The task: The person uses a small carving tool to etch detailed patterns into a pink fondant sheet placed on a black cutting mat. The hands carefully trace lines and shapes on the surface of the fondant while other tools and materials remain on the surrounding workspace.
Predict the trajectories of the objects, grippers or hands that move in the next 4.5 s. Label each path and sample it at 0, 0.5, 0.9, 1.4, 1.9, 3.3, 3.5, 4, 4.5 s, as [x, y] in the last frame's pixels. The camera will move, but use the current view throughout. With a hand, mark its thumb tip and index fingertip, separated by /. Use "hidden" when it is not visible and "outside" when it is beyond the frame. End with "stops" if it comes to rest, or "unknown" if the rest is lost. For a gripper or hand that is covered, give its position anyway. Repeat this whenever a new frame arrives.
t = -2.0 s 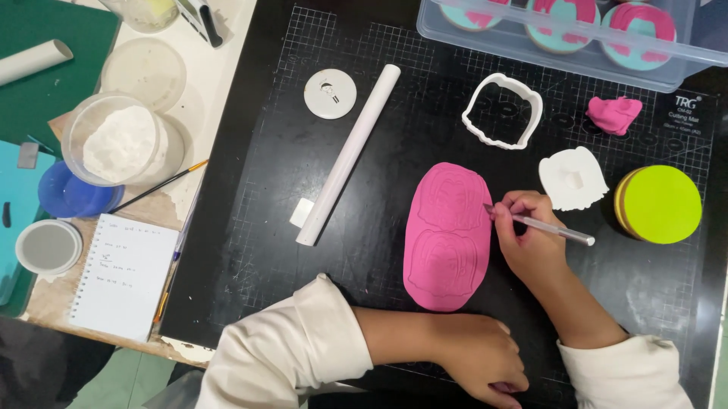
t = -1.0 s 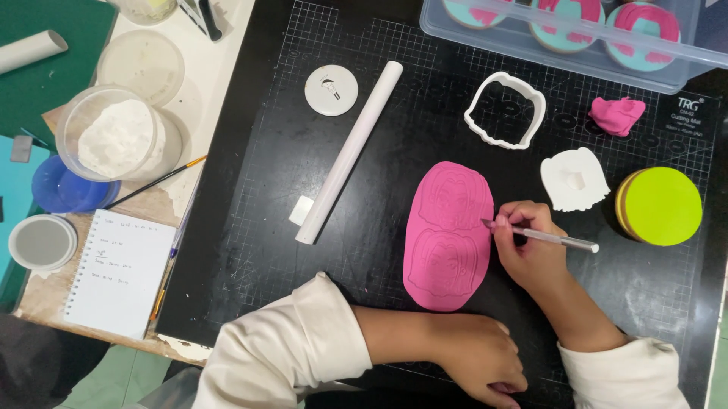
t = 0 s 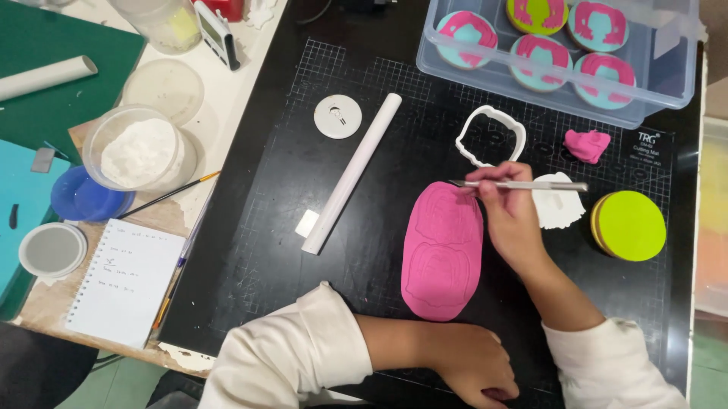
silver craft knife: [519, 185] [470, 156] [464, 160] [460, 162] [454, 168] [442, 187] [441, 189] [439, 195] [438, 201]
left hand: outside/[484, 393] [487, 397]/[503, 399] [490, 396]/[486, 393] stops
right hand: [488, 182]/[496, 176] [444, 171]/[462, 140] [438, 175]/[454, 145] [436, 179]/[451, 145] [434, 183]/[447, 148] [428, 199]/[432, 165] [426, 201]/[431, 167] [425, 206]/[427, 175] [425, 214]/[424, 183]

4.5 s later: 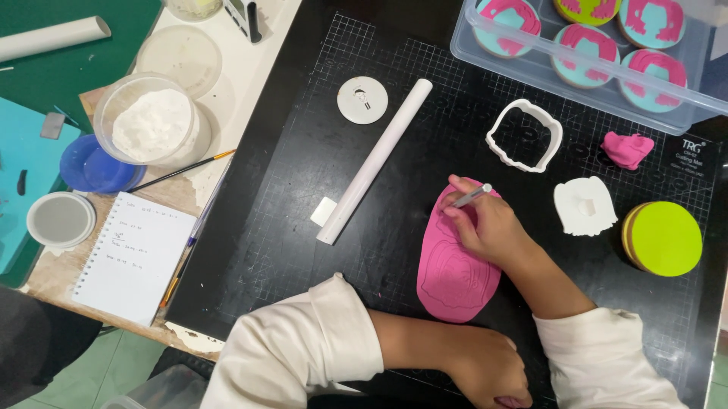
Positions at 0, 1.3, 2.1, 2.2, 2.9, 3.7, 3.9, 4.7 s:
silver craft knife: [465, 199] [459, 212] [454, 231] [458, 244] [469, 281] stops
right hand: [449, 211]/[451, 179] [443, 223]/[448, 205] [440, 237]/[442, 228] [440, 244]/[440, 236] [459, 269]/[450, 254] [459, 272]/[454, 259] stops

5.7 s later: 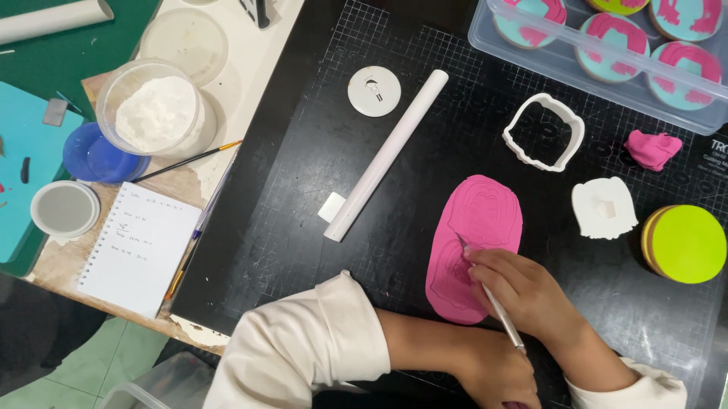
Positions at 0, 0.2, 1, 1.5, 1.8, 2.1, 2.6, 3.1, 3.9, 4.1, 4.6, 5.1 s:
silver craft knife: [488, 291] [491, 288] [500, 294] [506, 294] [507, 294] [506, 297] [508, 299] [522, 297] [525, 297] [526, 298] [536, 293] [541, 291]
right hand: [472, 277]/[473, 271] [472, 276]/[478, 271] [482, 283]/[485, 274] [484, 283]/[491, 274] [487, 282]/[494, 277] [488, 285]/[494, 279] [486, 287]/[495, 281] [497, 280]/[501, 269] [499, 281]/[504, 271] [502, 281]/[507, 271] [508, 278]/[513, 264] [512, 275]/[521, 259]

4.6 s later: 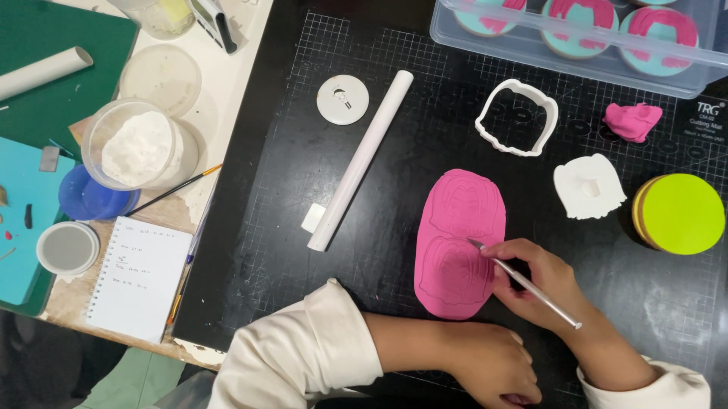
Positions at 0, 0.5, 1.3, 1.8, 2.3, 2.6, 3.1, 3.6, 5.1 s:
silver craft knife: [523, 282] [529, 279] [536, 279] [539, 279] [544, 276] [544, 273] [549, 272] [550, 271] [586, 196]
left hand: [519, 408]/[512, 398] outside/[508, 398] outside/[508, 398] outside/[508, 398] outside/[511, 398] outside/[511, 398] outside/[511, 396] outside/[508, 398] outside/[529, 389]
right hand: [495, 269]/[497, 255] [500, 265]/[505, 248] [509, 267]/[509, 248] [513, 267]/[511, 247] [517, 266]/[515, 244] [517, 264]/[516, 243] [520, 261]/[520, 241] [523, 261]/[521, 241] [580, 189]/[580, 184]

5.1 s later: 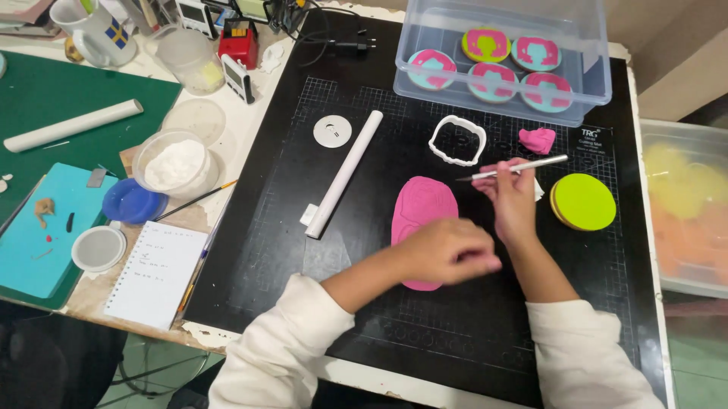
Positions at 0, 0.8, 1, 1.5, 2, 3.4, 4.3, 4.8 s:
silver craft knife: [512, 169] [495, 157] [492, 154] [493, 155] [480, 153] [513, 182] [510, 175] [506, 174]
left hand: [494, 274]/[476, 275] [401, 157]/[409, 158] [401, 156]/[411, 158] [398, 157]/[408, 159] [412, 159]/[418, 151] [393, 175]/[398, 164] [392, 177]/[393, 174] [387, 171]/[390, 165]
right hand: [506, 164]/[507, 162] [483, 158]/[492, 145] [480, 156]/[488, 144] [485, 153]/[493, 146] [466, 153]/[473, 147] [497, 177]/[507, 174] [502, 166]/[506, 165] [496, 168]/[500, 168]

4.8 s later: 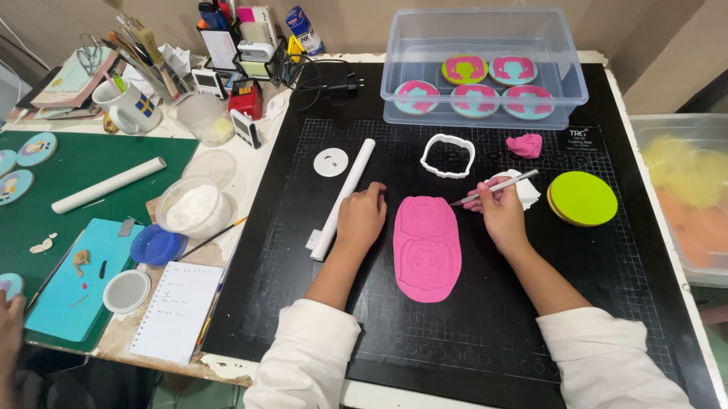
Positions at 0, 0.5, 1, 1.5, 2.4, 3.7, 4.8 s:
silver craft knife: [494, 189] [496, 191] [493, 190] [494, 191] [492, 190] [496, 192] [490, 205]
left hand: [378, 198]/[381, 192] [378, 208]/[387, 195] [386, 213]/[398, 201] [387, 209]/[400, 199] [385, 211]/[399, 200] [385, 216]/[397, 212] [396, 224]/[393, 222]

